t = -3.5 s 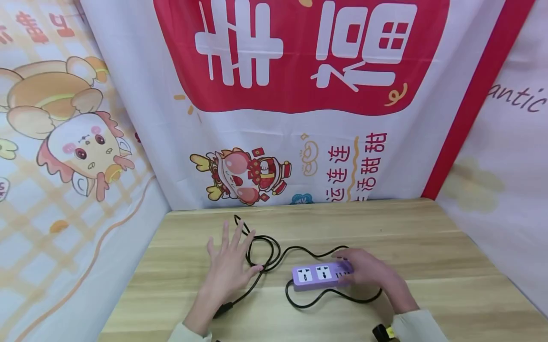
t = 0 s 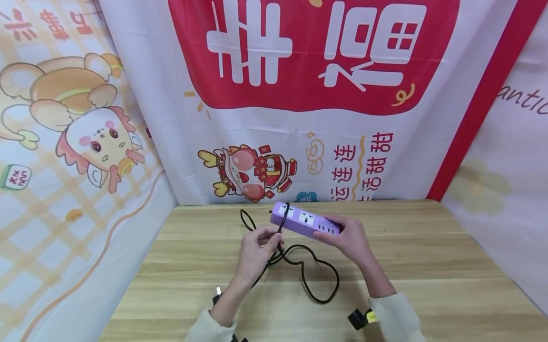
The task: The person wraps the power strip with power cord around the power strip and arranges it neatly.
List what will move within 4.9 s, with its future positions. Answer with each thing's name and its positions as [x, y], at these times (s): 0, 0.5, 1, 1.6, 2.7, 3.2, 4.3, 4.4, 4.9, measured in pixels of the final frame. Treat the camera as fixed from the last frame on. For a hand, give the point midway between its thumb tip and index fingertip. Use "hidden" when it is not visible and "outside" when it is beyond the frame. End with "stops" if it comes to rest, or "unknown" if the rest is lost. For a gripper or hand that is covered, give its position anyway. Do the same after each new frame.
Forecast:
purple power strip with black cord: [306, 222] [306, 220] [308, 220] [301, 252] [308, 229] [309, 222] [313, 216] [313, 218] [308, 234]
left hand: [278, 234] [282, 244] [272, 242] [264, 238] [278, 223] [287, 227] [291, 243] [291, 243] [282, 239]
right hand: [311, 226] [316, 220] [315, 223] [309, 248] [314, 230] [316, 223] [323, 215] [323, 216] [316, 230]

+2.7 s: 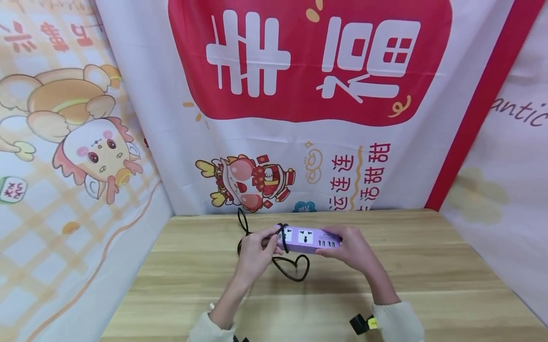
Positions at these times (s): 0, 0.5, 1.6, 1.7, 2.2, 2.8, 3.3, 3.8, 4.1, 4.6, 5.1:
purple power strip with black cord: [307, 239] [308, 232] [312, 226] [311, 228] [307, 245] [302, 265] [297, 271] [298, 254] [299, 245] [304, 235] [304, 230]
left hand: [276, 233] [285, 237] [290, 254] [289, 254] [281, 249] [274, 252] [274, 249] [273, 242] [274, 243] [280, 247] [286, 252]
right hand: [312, 240] [314, 232] [322, 225] [322, 226] [315, 240] [309, 259] [303, 264] [305, 253] [305, 245] [310, 234] [313, 228]

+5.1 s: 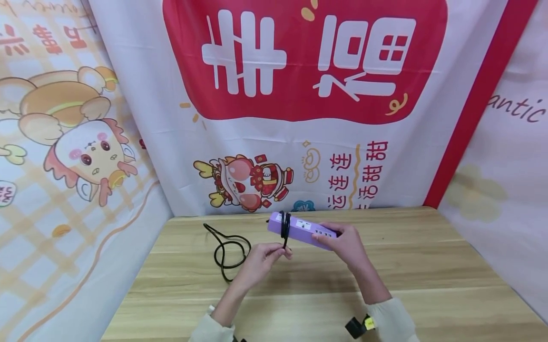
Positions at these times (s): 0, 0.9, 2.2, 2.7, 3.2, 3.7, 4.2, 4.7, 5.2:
purple power strip with black cord: [302, 230] [296, 256] [298, 258] [301, 240] [307, 231] [305, 231] [311, 225] [311, 223] [295, 258]
left hand: [285, 252] [267, 257] [278, 248] [278, 245] [287, 255] [290, 263] [285, 264] [288, 272] [273, 260]
right hand: [312, 227] [305, 248] [303, 254] [306, 239] [313, 230] [315, 228] [319, 223] [321, 220] [304, 249]

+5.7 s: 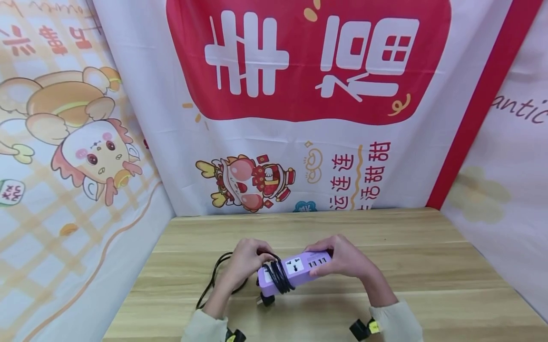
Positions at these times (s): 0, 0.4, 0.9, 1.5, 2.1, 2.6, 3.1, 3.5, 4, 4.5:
purple power strip with black cord: [295, 271] [299, 269] [299, 261] [296, 252] [296, 240] [313, 225] [308, 230] [313, 226] [306, 231] [293, 259]
left hand: [271, 257] [271, 254] [270, 246] [264, 242] [274, 238] [296, 259] [299, 266] [298, 266] [283, 262] [271, 258]
right hand: [300, 261] [303, 260] [304, 254] [301, 253] [302, 240] [320, 225] [316, 226] [321, 223] [316, 228] [301, 251]

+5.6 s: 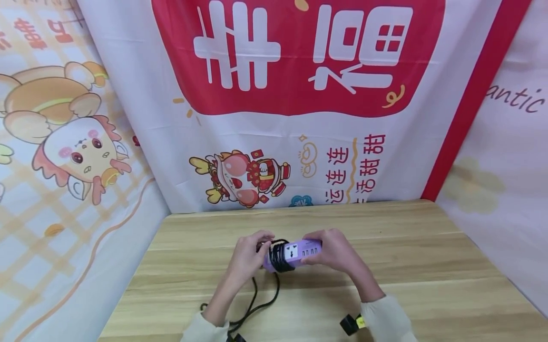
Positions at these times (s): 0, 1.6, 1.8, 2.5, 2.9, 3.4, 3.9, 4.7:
purple power strip with black cord: [292, 255] [295, 224] [296, 221] [287, 252] [286, 273] [289, 266] [294, 237] [302, 218]
left hand: [270, 241] [291, 259] [286, 261] unknown
right hand: [296, 251] [304, 218] [305, 217] [296, 241] [290, 261] [292, 258] [299, 234] [310, 214]

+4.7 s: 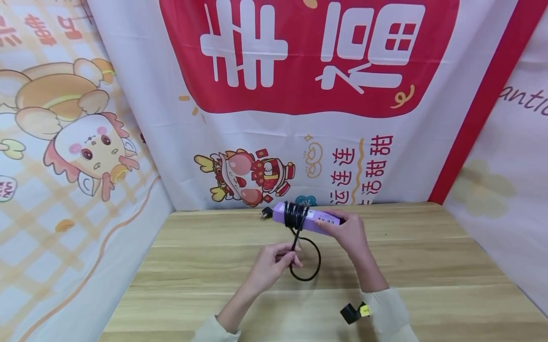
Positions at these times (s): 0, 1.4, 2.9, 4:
purple power strip with black cord: [307, 219] [284, 252] [283, 254] [312, 218]
right hand: [314, 215] [294, 241] [286, 250] [318, 216]

